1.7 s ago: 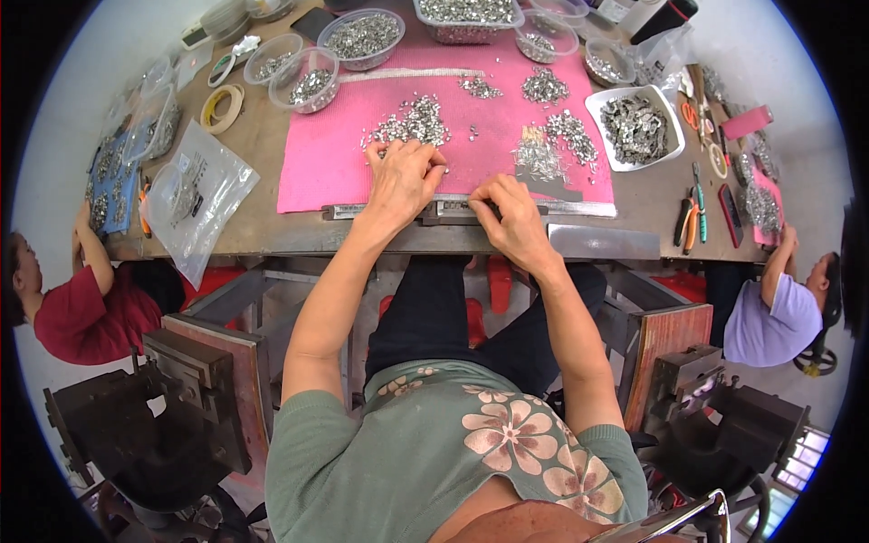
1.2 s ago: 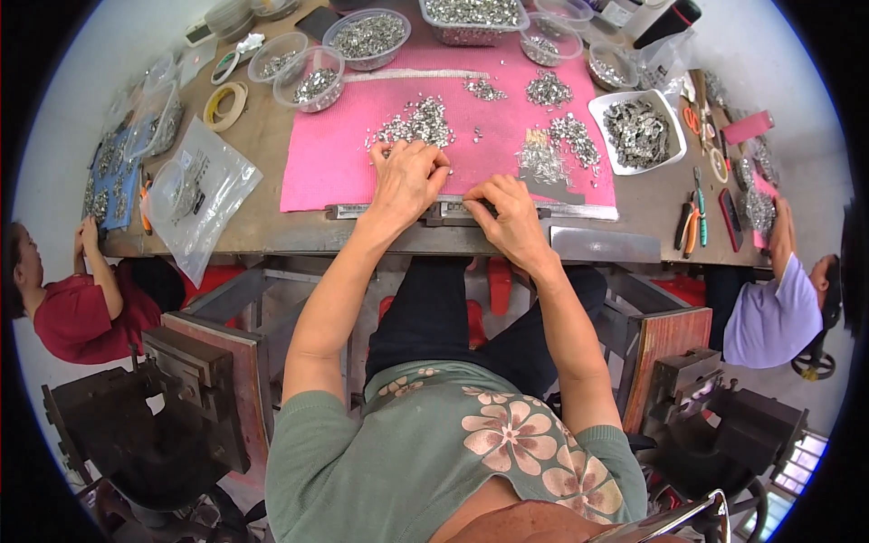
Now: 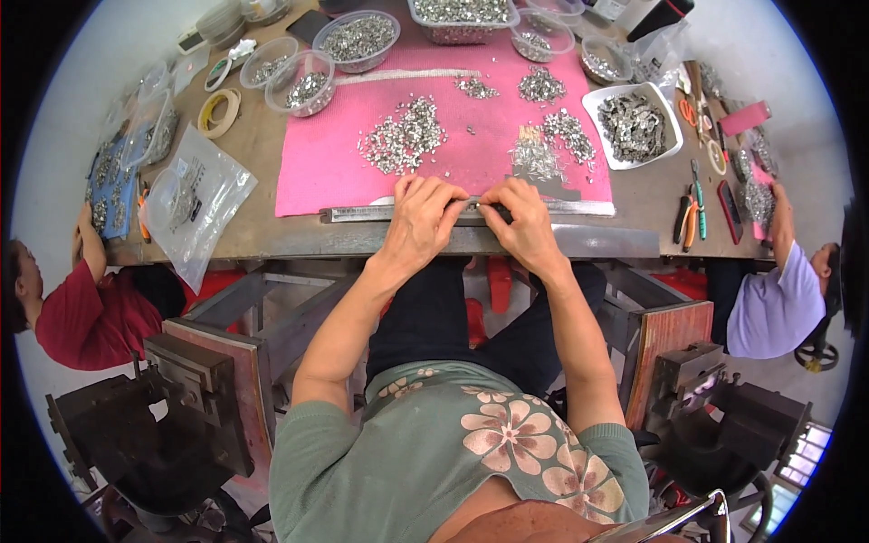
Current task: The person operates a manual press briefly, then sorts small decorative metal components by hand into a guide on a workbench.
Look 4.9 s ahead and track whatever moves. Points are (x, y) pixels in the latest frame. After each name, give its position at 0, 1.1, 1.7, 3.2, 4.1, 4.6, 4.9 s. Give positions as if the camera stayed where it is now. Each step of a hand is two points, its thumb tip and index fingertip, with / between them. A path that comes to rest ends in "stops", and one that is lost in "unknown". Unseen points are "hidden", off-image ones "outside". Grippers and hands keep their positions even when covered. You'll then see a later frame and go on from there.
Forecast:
left hand: (459, 206)/(459, 197) (467, 196)/(464, 190) (474, 190)/(473, 184) (477, 206)/(477, 195) (447, 141)/(443, 138) (453, 176)/(450, 171) (451, 177)/(447, 174)
right hand: (484, 208)/(487, 202) (496, 184)/(499, 183) (498, 201)/(500, 195) (496, 198)/(496, 193) (491, 180)/(496, 175) (502, 205)/(503, 199) (463, 149)/(465, 145)

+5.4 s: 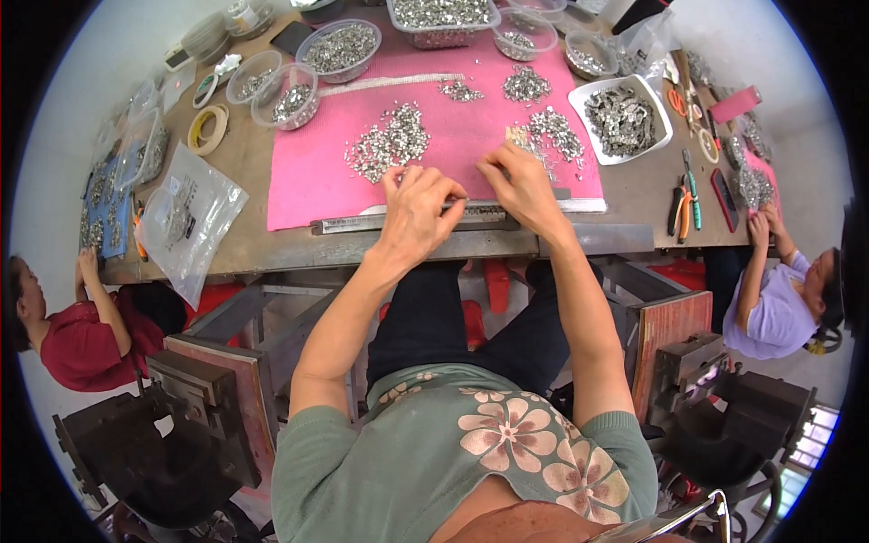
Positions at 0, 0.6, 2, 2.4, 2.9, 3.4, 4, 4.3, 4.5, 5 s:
flat silver metal guide bar: (360, 224) (360, 224) (519, 221) (516, 227) (479, 214) stops
dark slotted metal jig: (475, 214) (475, 214) (523, 232) (518, 235) hidden hidden hidden hidden hidden hidden
left hand: (461, 200)/(458, 194) (480, 213)/(479, 205) (485, 231)/(490, 204) (471, 233)/(475, 213) (462, 160)/(464, 149) (440, 89)/(437, 86) (466, 180)/(464, 176) (461, 184)/(458, 181) (463, 182)/(458, 177) (464, 180)/(462, 175)
right hand: (485, 169)/(486, 165) (505, 208)/(504, 203) (535, 207)/(541, 192) (521, 243)/(524, 226) (538, 112)/(541, 109) (528, 112)/(531, 106) (510, 219)/(513, 213) stops

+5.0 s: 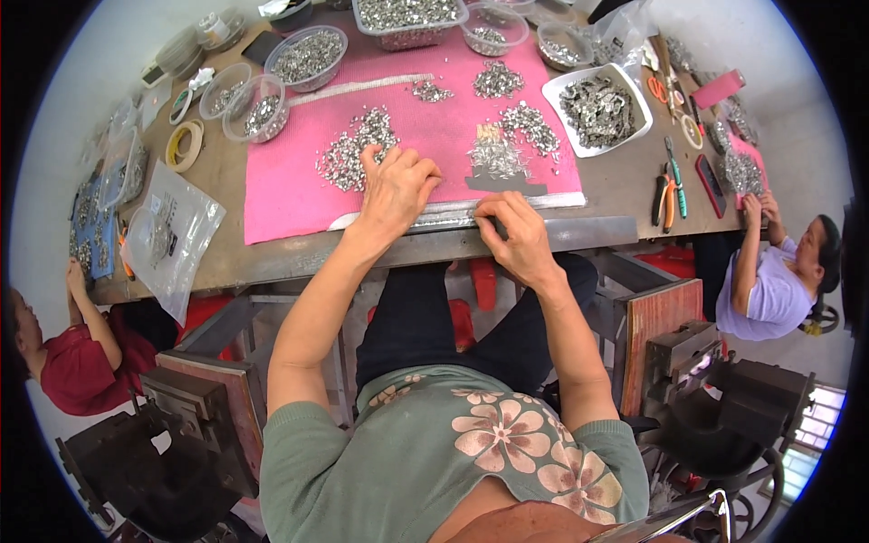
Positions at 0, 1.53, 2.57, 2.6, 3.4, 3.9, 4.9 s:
left hand: (435, 181)/(433, 176) (422, 120)/(422, 114) (439, 97)/(435, 93) (439, 96)/(434, 93) (444, 163)/(442, 160) (446, 170)/(444, 165) (452, 215)/(452, 208)
right hand: (485, 218)/(485, 213) (469, 155)/(480, 152) (470, 215)/(473, 213) (470, 215)/(472, 213) (488, 170)/(489, 166) (479, 187)/(484, 184) (477, 219)/(476, 214)

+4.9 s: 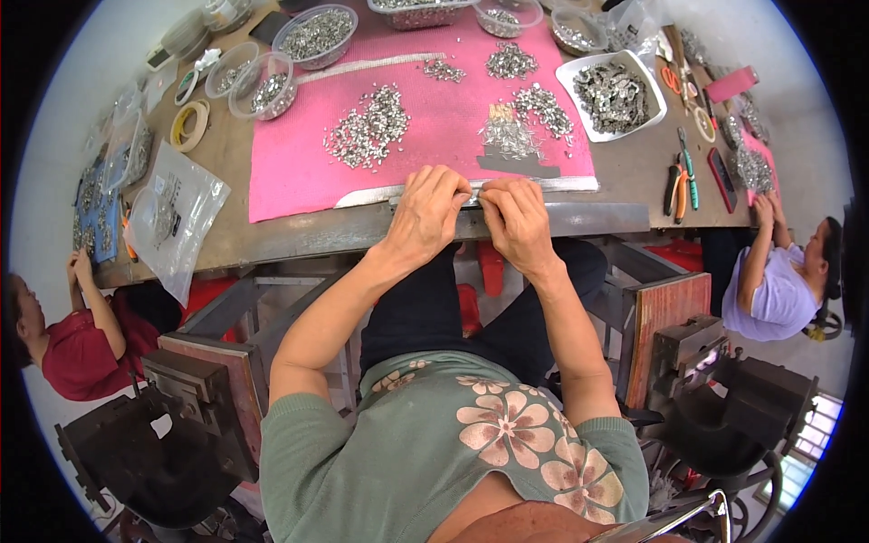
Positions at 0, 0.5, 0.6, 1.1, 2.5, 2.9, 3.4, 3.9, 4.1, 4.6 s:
left hand: (462, 196)/(463, 188) (466, 188)/(468, 179) (477, 167)/(477, 161) (481, 154)/(482, 145) (463, 196)/(462, 188) (467, 203)/(468, 194) (460, 208)/(462, 190) stops
right hand: (488, 201)/(487, 195) (487, 202)/(488, 195) (487, 204)/(487, 195) (550, 172)/(549, 161) (493, 193)/(497, 189) (488, 196)/(494, 191) (483, 198)/(488, 193) (484, 196)/(486, 192) (486, 203)/(485, 197) (489, 192)/(491, 187)

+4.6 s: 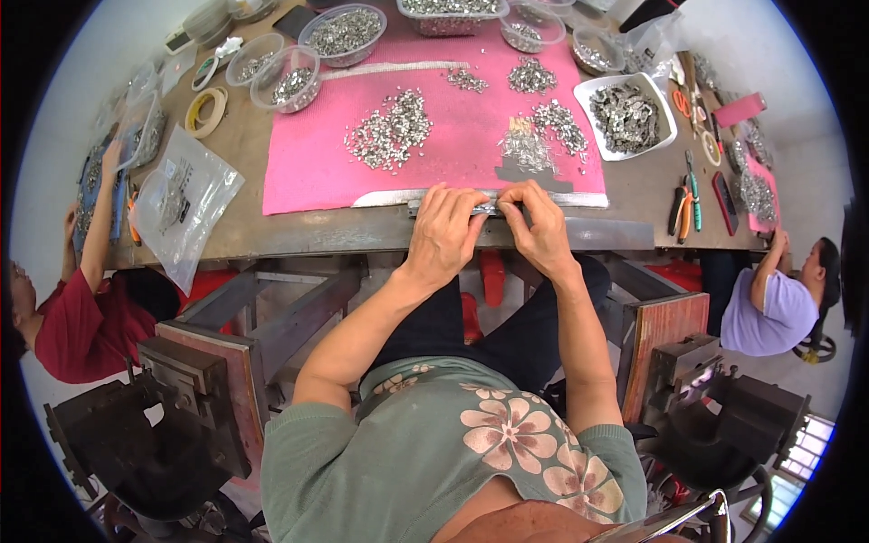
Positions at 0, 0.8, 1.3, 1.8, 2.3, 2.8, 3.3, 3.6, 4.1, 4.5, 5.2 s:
flat silver metal guide bar: (481, 208) (422, 207) stops
left hand: (479, 217)/(480, 197) (408, 156)/(405, 119) (388, 121)/(390, 103) (392, 118)/(389, 111) (413, 140)/(413, 131) (421, 139)/(419, 134) (417, 138)/(416, 134) (421, 134)/(419, 130) (402, 142)/(401, 141) (382, 155)/(384, 154) (398, 172)/(394, 166)
right hand: (503, 204)/(506, 200) (426, 164)/(416, 133) (419, 114)/(411, 105) (429, 123)/(431, 119) (458, 167)/(463, 161) (455, 170)/(462, 164) (454, 173)/(459, 169) (459, 171)/(462, 165) (447, 208)/(449, 203) stops

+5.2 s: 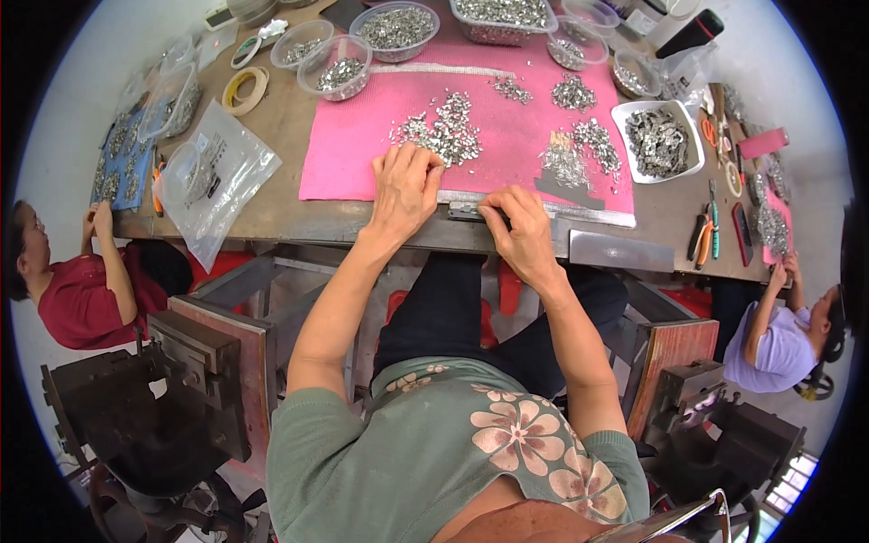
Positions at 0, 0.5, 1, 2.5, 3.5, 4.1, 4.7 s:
pile of small silver metal pieces: (443, 132) (443, 132) (443, 132) (457, 136) (442, 142) (446, 153) (445, 150)
left hand: (439, 169)/(435, 163) (442, 172)/(443, 166) (443, 174)/(443, 169) (449, 132)/(449, 104) (435, 148)/(421, 112) (441, 150)/(434, 115) (395, 102)/(399, 84)
right hand: (483, 210)/(487, 205) (480, 216)/(482, 208) (474, 153)/(472, 145) (474, 122)/(469, 102) (464, 131)/(452, 106) (463, 146)/(449, 125) (419, 82)/(411, 71)

